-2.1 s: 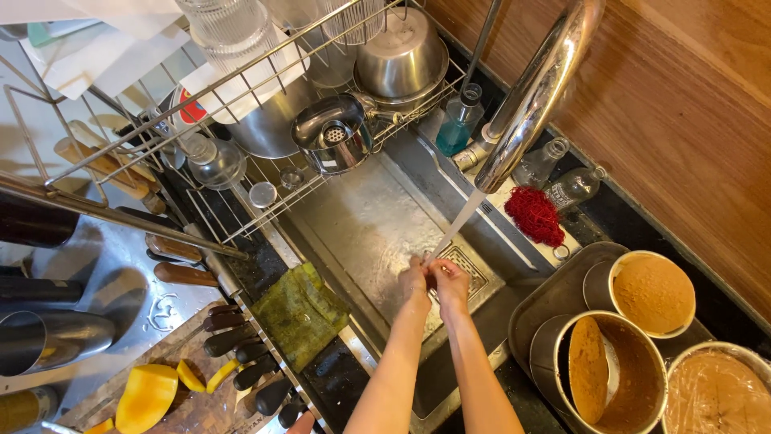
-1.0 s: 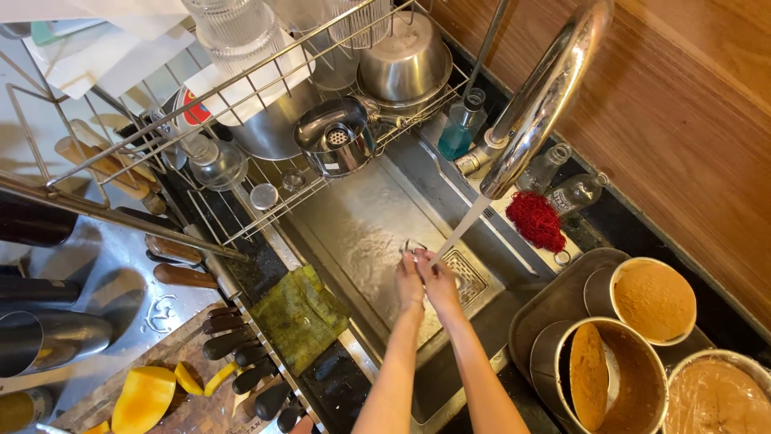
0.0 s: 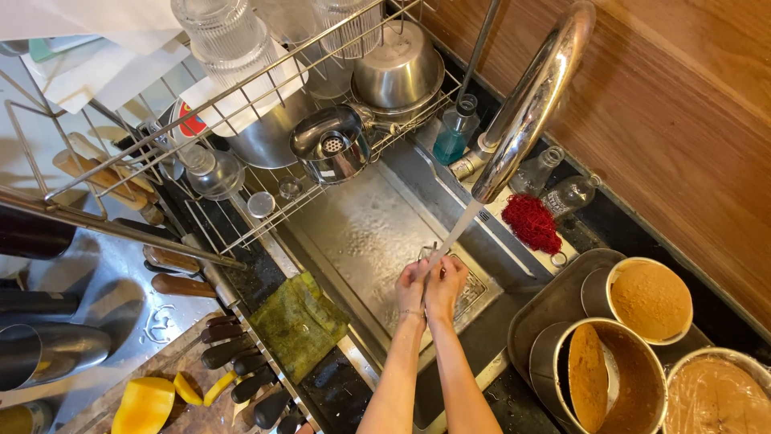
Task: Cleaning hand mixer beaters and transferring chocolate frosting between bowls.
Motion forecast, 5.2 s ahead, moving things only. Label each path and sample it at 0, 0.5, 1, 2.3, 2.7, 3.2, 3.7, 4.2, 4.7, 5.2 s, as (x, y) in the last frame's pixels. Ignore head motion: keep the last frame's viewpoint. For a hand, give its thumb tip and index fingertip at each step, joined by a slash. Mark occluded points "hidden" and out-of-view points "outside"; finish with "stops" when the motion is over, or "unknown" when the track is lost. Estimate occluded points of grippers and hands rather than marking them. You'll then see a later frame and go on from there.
metal mixer beater: (429, 259) (411, 267) (416, 258) (425, 259) (421, 266) (413, 271) (422, 272) (413, 269) (432, 289) (424, 260)
left hand: (423, 261)/(424, 269) (397, 257)/(401, 266) (413, 254)/(420, 257) (420, 258)/(424, 259) (412, 258)/(420, 256) (400, 262)/(407, 259) (409, 254)/(415, 268) (402, 252)/(411, 264) (417, 256)/(429, 269) (418, 259)/(415, 267)
right hand: (432, 261)/(433, 258) (435, 257)/(432, 267) (422, 265)/(423, 259) (420, 250)/(415, 260) (422, 267)/(417, 257) (420, 282)/(421, 276) (436, 251)/(431, 266) (411, 284)/(413, 279) (446, 282)/(437, 294) (409, 255)/(420, 261)

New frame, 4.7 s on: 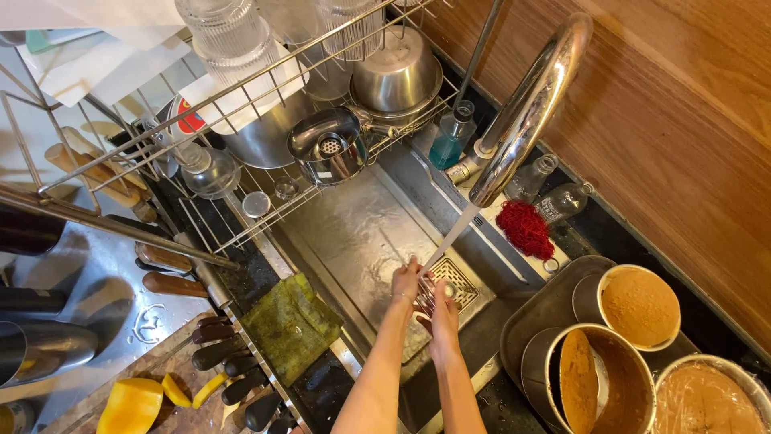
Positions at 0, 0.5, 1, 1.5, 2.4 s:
metal mixer beater: (425, 291) (418, 261) (405, 280) (407, 284) (408, 287)
left hand: (410, 257)/(423, 271) (412, 260)/(408, 268) (384, 278)/(395, 287) (394, 265)/(400, 269) (400, 291)/(403, 275)
right hand: (438, 283)/(430, 296) (403, 256)/(413, 262) (407, 280)/(411, 287) (406, 290)/(409, 278) (394, 293)/(406, 287)

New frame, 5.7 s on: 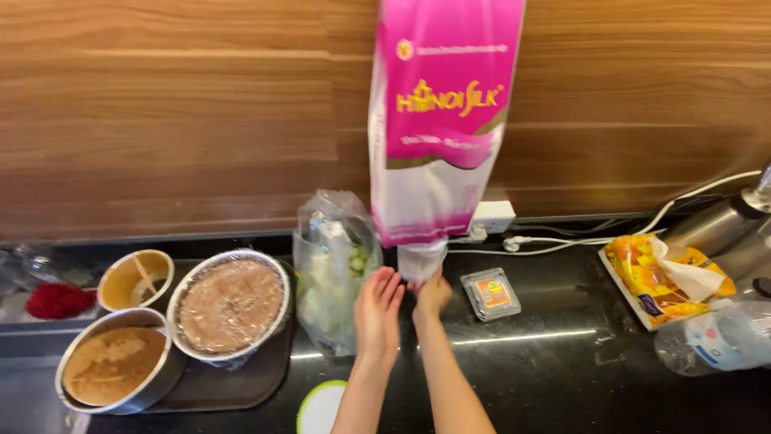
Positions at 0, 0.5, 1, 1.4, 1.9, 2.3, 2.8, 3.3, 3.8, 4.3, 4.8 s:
white paper towel: (420, 262) (478, 407) outside hidden hidden hidden hidden hidden hidden outside outside
left hand: (372, 281)/(384, 270) (383, 280)/(400, 282) outside unknown
right hand: (440, 266)/(424, 276) outside/(534, 417) outside outside unknown

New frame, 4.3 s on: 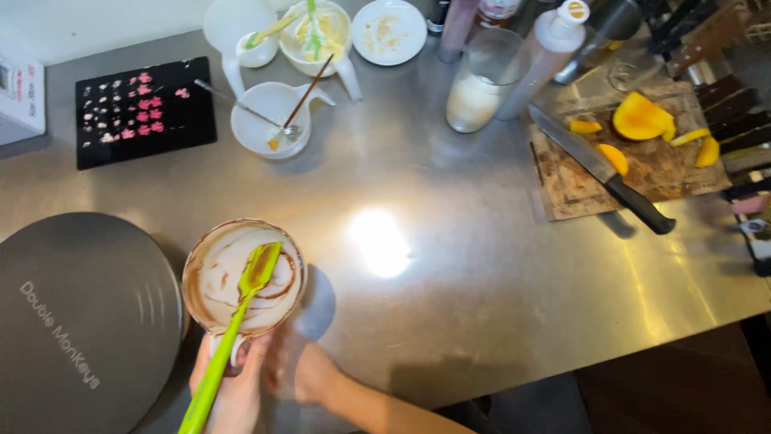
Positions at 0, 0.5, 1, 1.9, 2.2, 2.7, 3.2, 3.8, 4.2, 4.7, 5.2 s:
white paper towel: (566, 307) (735, 266) (562, 330) (714, 260) stops
chocolate-smeared white plastic cup with handle: (243, 278) (397, 220) (432, 210) (432, 210) (432, 216) (437, 232) (480, 216) (485, 171) stops
green silicone spatula: (236, 323) (393, 258) (429, 243) (440, 240) (529, 252) (482, 189) (518, 190) (444, 252) (365, 241) (359, 248) (357, 244)
under-counter fridge door: hidden hidden hidden hidden hidden hidden hidden hidden (313, 384) outside outside
left hand: (263, 340)/(248, 333) (408, 261)/(398, 278) (438, 285)/(401, 280) (421, 308)/(406, 278) (464, 260)/(434, 247) (456, 303)/(453, 292) (491, 265)/(475, 251) (373, 394)/(367, 384) (435, 326)/(419, 313) outside unknown
right hand: (266, 375)/(256, 351) (701, 267)/(723, 234) (542, 357)/(528, 334) (444, 268)/(436, 282) (568, 308)/(533, 298) (536, 235)/(515, 245) (582, 207)/(562, 226) (475, 304)/(455, 305) (381, 292)/(372, 297) (378, 302)/(375, 302) (375, 297)/(372, 300)

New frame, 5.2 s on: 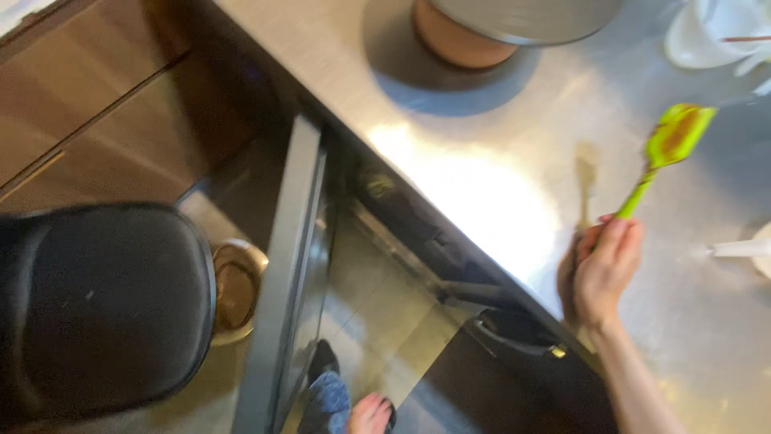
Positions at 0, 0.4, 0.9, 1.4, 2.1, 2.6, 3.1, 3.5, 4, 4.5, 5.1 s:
green silicone spatula: (648, 177) (633, 187) (638, 202) outside (662, 314) (562, 240) (617, 294) (560, 275) (664, 273) (623, 317) (686, 228)
metal bowl of chocolate frosting: hidden hidden (398, 296) (451, 299) (703, 316) (633, 243) (621, 203) (673, 209) (703, 196) (764, 295) outside
right hand: (621, 221)/(604, 223) (603, 226)/(586, 227) (608, 240)/(587, 241) outside/(759, 372) (720, 335)/(715, 346) (594, 269)/(571, 276) (647, 334)/(652, 323) (595, 284)/(576, 308) (723, 320)/(715, 313) (657, 328)/(642, 363) outside/(761, 249)

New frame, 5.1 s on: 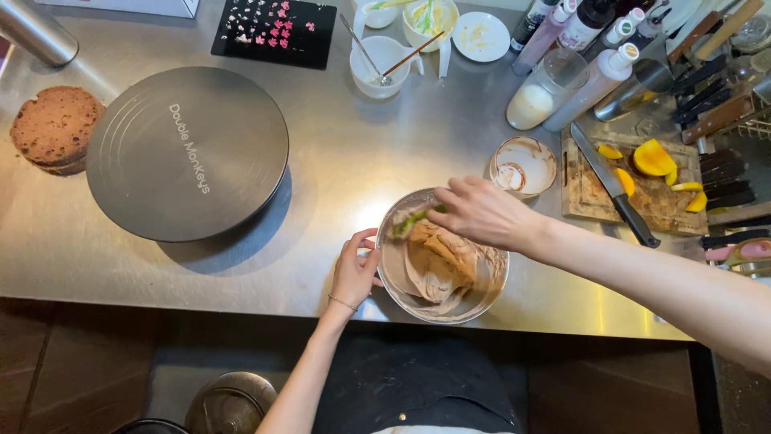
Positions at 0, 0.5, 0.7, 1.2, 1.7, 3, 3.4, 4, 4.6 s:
chocolate-smeared white plastic cup with handle: (523, 168) (523, 168) (523, 168) (523, 168) (523, 168) (540, 157) (598, 141) (629, 71) (572, 73)
green silicone spatula: (412, 222) (478, 285) (440, 224) (446, 197) (454, 189) (605, 152) (668, 78) outside (595, 171)
metal bowl of chocolate frosting: (442, 256) (462, 230) (458, 214) (400, 132) (411, 140) stops
left hand: (376, 252)/(375, 233) (389, 268)/(378, 254) (390, 261)/(376, 247) (342, 172)/(336, 161) (406, 241)/(413, 243) (522, 189)/(515, 161) (546, 171)/(550, 138) (560, 114)/(570, 98) (532, 138)/(540, 133)
right hand: (449, 207)/(448, 207) (493, 273)/(506, 285) (463, 226)/(453, 242) (483, 216)/(468, 207) (480, 204)/(470, 207) (691, 170)/(664, 138) outside/(768, 45) outside (648, 202)/(587, 202)

